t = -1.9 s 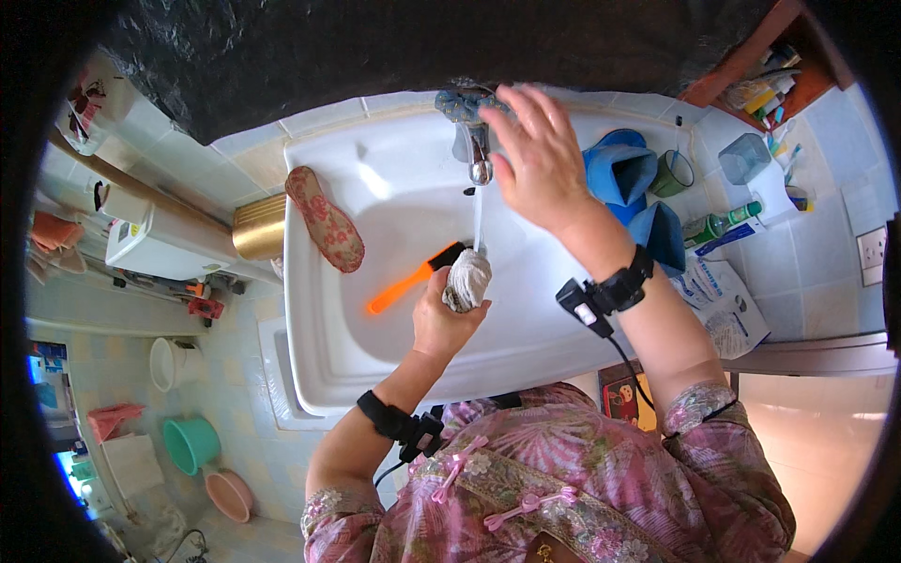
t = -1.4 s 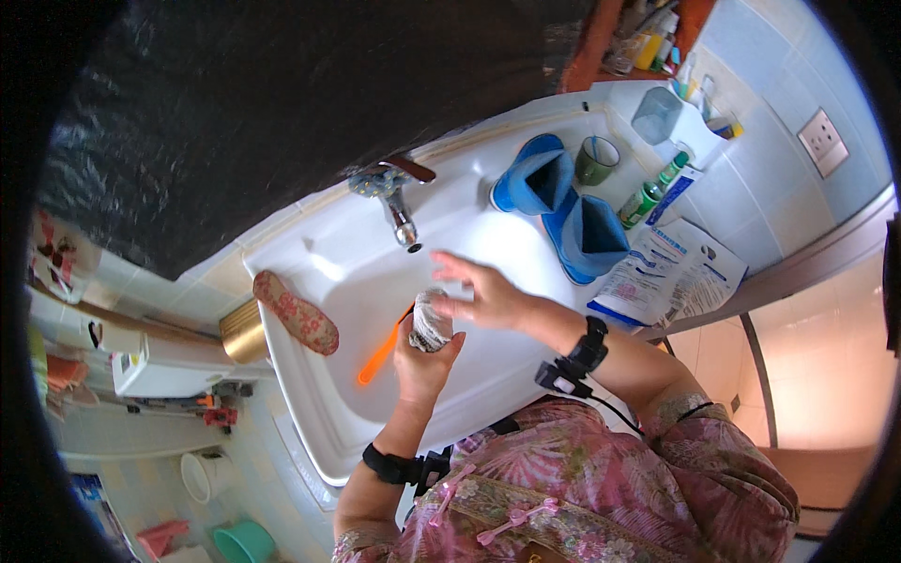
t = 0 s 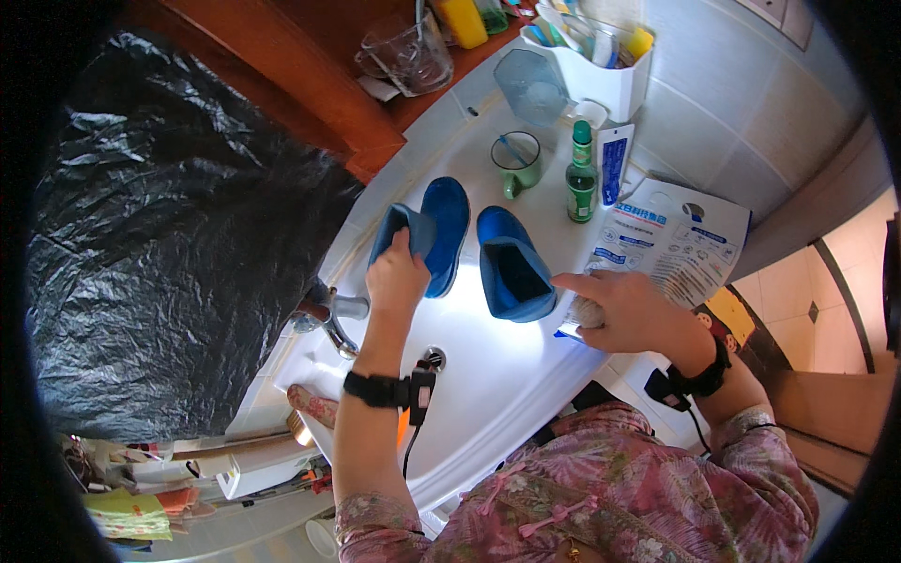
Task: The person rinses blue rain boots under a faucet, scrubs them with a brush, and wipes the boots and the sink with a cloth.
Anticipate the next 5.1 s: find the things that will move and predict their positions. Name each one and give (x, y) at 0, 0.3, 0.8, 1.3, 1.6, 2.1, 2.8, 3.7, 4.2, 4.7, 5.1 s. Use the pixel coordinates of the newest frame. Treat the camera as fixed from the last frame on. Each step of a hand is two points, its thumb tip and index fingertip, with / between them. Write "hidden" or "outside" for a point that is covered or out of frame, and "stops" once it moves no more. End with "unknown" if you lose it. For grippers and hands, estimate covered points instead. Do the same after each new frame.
blue rain boot: (429, 236) (423, 297) (446, 394) (517, 324) (526, 325) (521, 335) (387, 473) (373, 558) (439, 528) (482, 537) (483, 528)
blue rain boot: (512, 265) (512, 265) (452, 267) (458, 276) (461, 267) (474, 280) (394, 424) (368, 524) (443, 510) (452, 548) (447, 534)
gray-white cloth: (584, 312) (554, 308) (472, 307) (499, 306) (507, 309) (492, 333) (482, 394) (415, 442) (385, 444) (460, 445) (592, 439)
pink floral insole: (315, 405) (315, 405) (315, 405) (315, 405) (315, 405) (315, 405) (315, 405) (374, 393) (375, 386) (445, 381) (555, 372)
left hand: (414, 257)/(404, 234) (399, 328)/(384, 306) (422, 439)/(428, 421) (486, 382)/(494, 359) (484, 371)/(466, 336) (467, 371)/(461, 358) (376, 505)/(355, 492) outside/(343, 552) (416, 554)/(418, 548) (449, 555)/(449, 554) (459, 544)/(454, 545)
right hand: (587, 334)/(561, 283) (570, 311)/(523, 286) (450, 320)/(457, 294) (470, 332)/(461, 309) (482, 330)/(468, 304) (468, 334)/(450, 301) (463, 396)/(445, 371) (381, 445)/(392, 435) (361, 436)/(363, 429) (436, 436)/(437, 425) (570, 431)/(570, 417)

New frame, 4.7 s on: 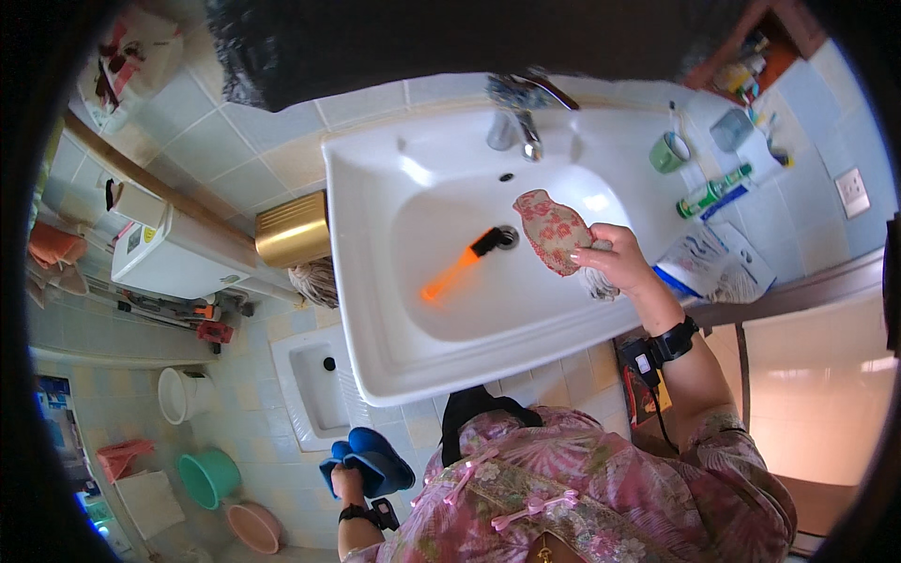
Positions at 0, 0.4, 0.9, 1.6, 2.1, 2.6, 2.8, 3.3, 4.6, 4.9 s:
blue rain boot: (379, 462) (422, 453) (522, 401) (636, 347) (721, 358) (797, 322) (808, 277) (813, 203) (799, 178) (803, 243)
blue rain boot: (338, 462) (378, 445) (505, 375) (638, 316) (722, 321) hidden hidden hidden hidden (824, 218)
gray-white cloth: (600, 281) (695, 330) (728, 398) (693, 481) hidden hidden hidden hidden hidden hidden
pink floral insole: (553, 232) (638, 287) (705, 368) (683, 467) hidden hidden hidden hidden hidden (735, 357)
left hand: (351, 468)/(348, 466) (394, 454)/(383, 454) (510, 401)/(499, 393) (636, 340)/(631, 334) (718, 344)/(717, 336) (806, 287)/(820, 241) (820, 240)/(829, 189) (830, 166)/(831, 128) (811, 141)/(808, 116) (818, 201)/(816, 179)
right hand: (578, 259)/(579, 251) (690, 313)/(688, 303) (730, 376)/(727, 373) (697, 464)/(694, 468) (734, 431)/(731, 434) (749, 381)/(748, 382) (737, 382)/(736, 383) (736, 382)/(735, 384) (742, 369)/(739, 376) (747, 362)/(744, 366)

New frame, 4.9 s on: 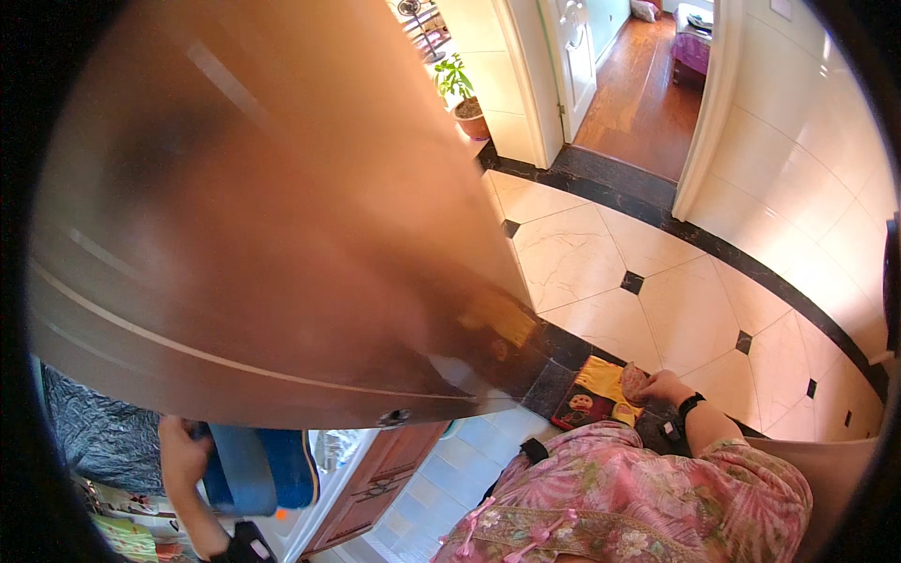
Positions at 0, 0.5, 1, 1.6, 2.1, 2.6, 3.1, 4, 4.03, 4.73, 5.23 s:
blue rain boot: (262, 469) (454, 526) (529, 488) (592, 456) (560, 350) (426, 200) (386, 172) (369, 210) (373, 211) (341, 228) (350, 224)
blue rain boot: (211, 464) hidden hidden hidden hidden (406, 222) (367, 188) (358, 224) (361, 226) (336, 242) (347, 233)
gray-white cloth: hidden hidden hidden hidden hidden hidden hidden (423, 127) (419, 129) (337, 156) (263, 202)
pink floral insole: (635, 381) (683, 364) (702, 311) (637, 194) (615, 164) (528, 136) (461, 121) (400, 133) (395, 134) (316, 161) (247, 203)
left hand: (211, 438)/(201, 410) (419, 532)/(413, 516) (531, 473)/(523, 469) (600, 458)/(593, 463) (555, 358)/(553, 365) (422, 214)/(415, 217) (377, 181)/(372, 183) (364, 215)/(362, 220) (366, 217)/(365, 223) (341, 234)/(340, 238) (351, 224)/(351, 228)
right hand: (641, 393)/(650, 389) (683, 371)/(692, 370) (704, 320)/(710, 321) (650, 211)/(655, 211) (624, 178)/(626, 179) (564, 143)/(569, 143) (479, 127)/(485, 125) (415, 137)/(416, 136) (411, 137)/(412, 137) (326, 164)/(327, 167) (254, 208)/(255, 212)

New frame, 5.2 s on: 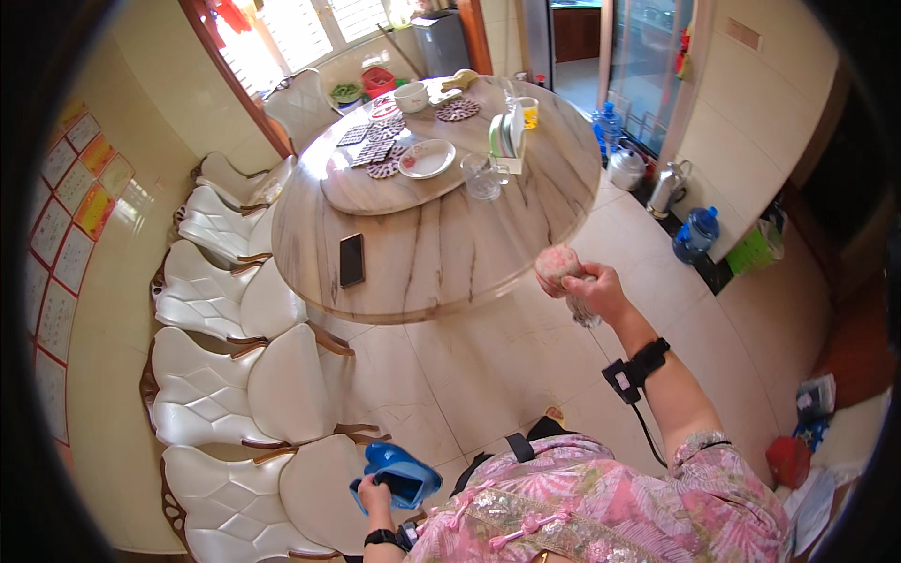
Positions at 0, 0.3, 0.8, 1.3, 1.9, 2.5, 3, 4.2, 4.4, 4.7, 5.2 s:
blue rain boot: (404, 476) (420, 509) (451, 421) (473, 379) (506, 394) (511, 452) (520, 419) (655, 246) (719, 244) (786, 245) (816, 239)
blue rain boot: (372, 467) (387, 448) (412, 416) (438, 364) (464, 395) (472, 472) (478, 423) (644, 209) (715, 203) (790, 220) (826, 220)
gray-white cloth: (583, 310) (583, 332) (683, 467) (686, 451) (634, 308) (611, 300) (592, 294) (716, 445) (724, 456) (809, 342) (826, 267)
pink floral insole: (559, 269) (523, 223) (523, 223) (523, 223) (523, 223) (520, 257) (533, 239) (737, 445) (771, 412) (848, 287) (855, 213)
left hand: (381, 481)/(377, 477) (394, 518)/(390, 516) (424, 427)/(424, 418) (442, 373)/(443, 366) (483, 401)/(481, 394) (498, 464)/(492, 458) (502, 425)/(499, 418) (649, 231)/(650, 231) (710, 229)/(716, 230) (779, 230)/(797, 229) (822, 232)/(829, 239)
right hand: (567, 279)/(567, 274) (562, 306)/(566, 297) (681, 446)/(682, 447) (681, 430)/(679, 427) (598, 298)/(599, 290) (548, 293)/(555, 280) (561, 289)/(556, 288) (701, 474)/(695, 475) (743, 446)/(739, 444) (825, 338)/(820, 333) (829, 250)/(824, 248)

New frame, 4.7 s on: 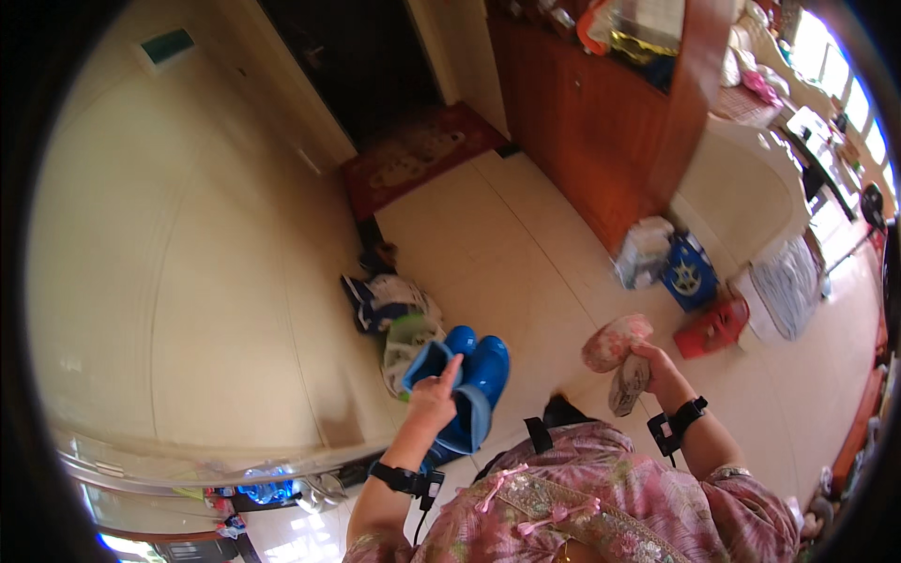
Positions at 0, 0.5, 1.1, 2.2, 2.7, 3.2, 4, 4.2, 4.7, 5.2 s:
blue rain boot: (476, 394) (484, 303) (412, 280) (374, 257) (432, 275) (363, 267) (385, 246) (386, 237) (380, 236) (375, 235)
blue rain boot: (438, 359) (457, 241) (370, 287) hidden hidden hidden hidden hidden hidden hidden
gray-white cloth: (628, 384) (532, 289) (644, 280) (444, 97) (378, 67) (361, 81) (359, 54) (355, 48) (391, 49) (424, 92)
pink floral insole: (615, 342) (480, 201) (386, 223) (339, 223) (332, 230) (325, 237) (361, 205) hidden hidden hidden
dark door with lever handle: (355, 68) (355, 68) (355, 68) (355, 68) (355, 68) (356, 29) (362, 7) (370, 10) (406, 24) (445, 14)
left hand: (448, 391)/(457, 355) (474, 270)/(491, 254) (397, 283)/(394, 270) (357, 270)/(349, 271) (419, 280)/(416, 285) (346, 280)/(341, 281) (380, 251)/(371, 251) (392, 244)/(383, 245) (414, 264)/(408, 265) (378, 238)/(373, 240)
right hand: (636, 344)/(623, 342) (507, 260)/(498, 265) (631, 269)/(633, 274) (426, 96)/(429, 97) (359, 63)/(360, 62) (340, 77)/(348, 76) (335, 45)/(340, 48) (335, 38)/(340, 42) (370, 41)/(376, 42) (415, 84)/(418, 87)

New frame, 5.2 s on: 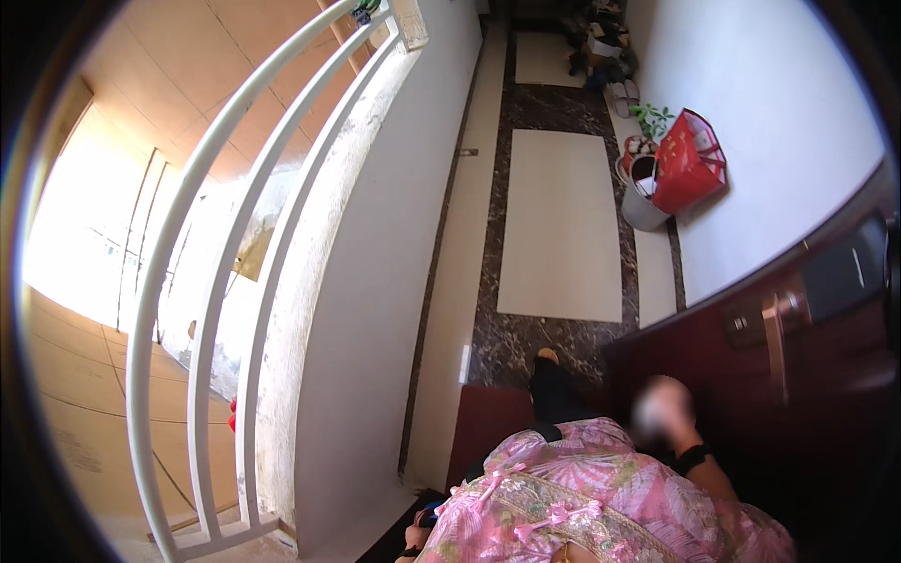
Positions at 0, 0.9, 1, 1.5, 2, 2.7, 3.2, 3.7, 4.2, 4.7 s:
blue rain boot: (427, 515) (420, 315) (434, 267) (444, 216) (447, 176) (473, 104) (489, 75) (504, 3) (491, 8) (467, 15)
blue rain boot: hidden hidden hidden hidden hidden hidden hidden outside (469, 6) (447, 16)
gray-white cloth: (648, 418) (649, 275) (647, 261) (638, 203) (628, 145) (615, 93) (607, 71) (604, 62) hidden hidden
pink floral insole: hidden (393, 304) (401, 253) (423, 205) (440, 150) (457, 97) (474, 71) (495, 1) (483, 6) (456, 14)
left hand: (422, 526)/(421, 516) (395, 317)/(397, 311) (408, 267)/(408, 260) (425, 208)/(419, 215) (438, 170)/(435, 176) (459, 97)/(456, 102) (477, 72)/(478, 74) (496, 3)/(495, 1) (483, 8)/(483, 7) (457, 16)/(457, 15)
right hand: (654, 387)/(652, 394) (644, 327)/(644, 331) (645, 299)/(647, 306) (629, 194)/(629, 197) (615, 165)/(613, 166) (607, 88)/(609, 92) (597, 67)/(599, 73) (593, 62)/(590, 64) (567, 35)/(566, 40) (543, 20)/(544, 25)

